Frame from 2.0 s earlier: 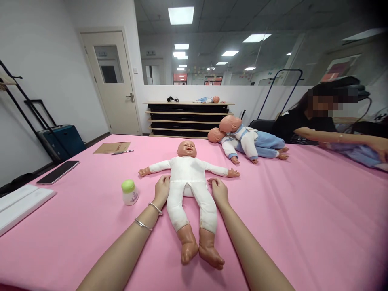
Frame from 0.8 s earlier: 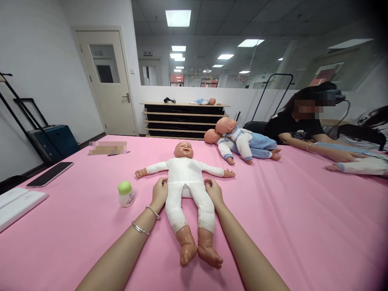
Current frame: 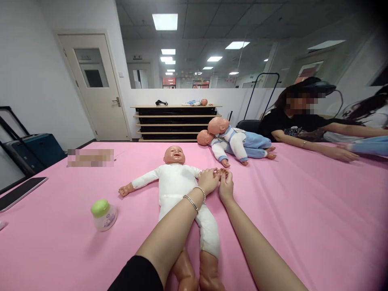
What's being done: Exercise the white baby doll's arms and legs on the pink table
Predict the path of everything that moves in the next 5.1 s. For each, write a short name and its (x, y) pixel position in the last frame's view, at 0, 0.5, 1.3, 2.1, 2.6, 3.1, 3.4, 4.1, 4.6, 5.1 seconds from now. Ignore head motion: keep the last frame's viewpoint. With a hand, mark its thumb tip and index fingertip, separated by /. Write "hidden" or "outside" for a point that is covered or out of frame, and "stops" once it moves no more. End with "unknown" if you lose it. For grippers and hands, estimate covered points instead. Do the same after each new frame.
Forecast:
white baby doll: (179, 197) (179, 199) (178, 198) (179, 194) (179, 190) (179, 190) (178, 191) (176, 191) (173, 201) (169, 208)
left hand: (219, 173)/(218, 172) (217, 172)/(216, 174) (212, 169)/(216, 168) (131, 184)/(119, 177) (128, 179)/(126, 172) (129, 179)/(127, 173) (128, 179)/(127, 174) (124, 180)/(131, 179) (129, 191)/(124, 184) (126, 280)/(136, 245)
right hand: (223, 171)/(222, 170) (220, 172)/(217, 172) (231, 174)/(229, 173) unknown

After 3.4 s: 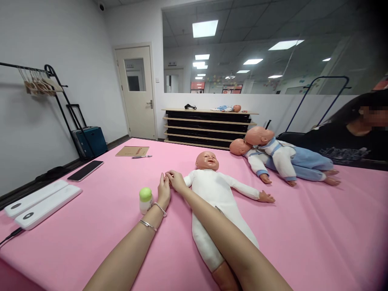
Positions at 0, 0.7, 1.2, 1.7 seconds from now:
white baby doll: (214, 199) (214, 198) (220, 208) (226, 213)
left hand: (166, 177)/(164, 172) (163, 177)/(167, 177) (167, 188)/(162, 180) (185, 267)/(188, 240)
right hand: (166, 174)/(164, 176) (167, 178)/(165, 181) outside outside/(190, 283)

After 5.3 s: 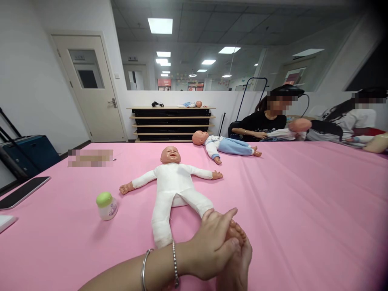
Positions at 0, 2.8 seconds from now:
left hand: (237, 238)/(238, 211) (241, 267)/(243, 247)

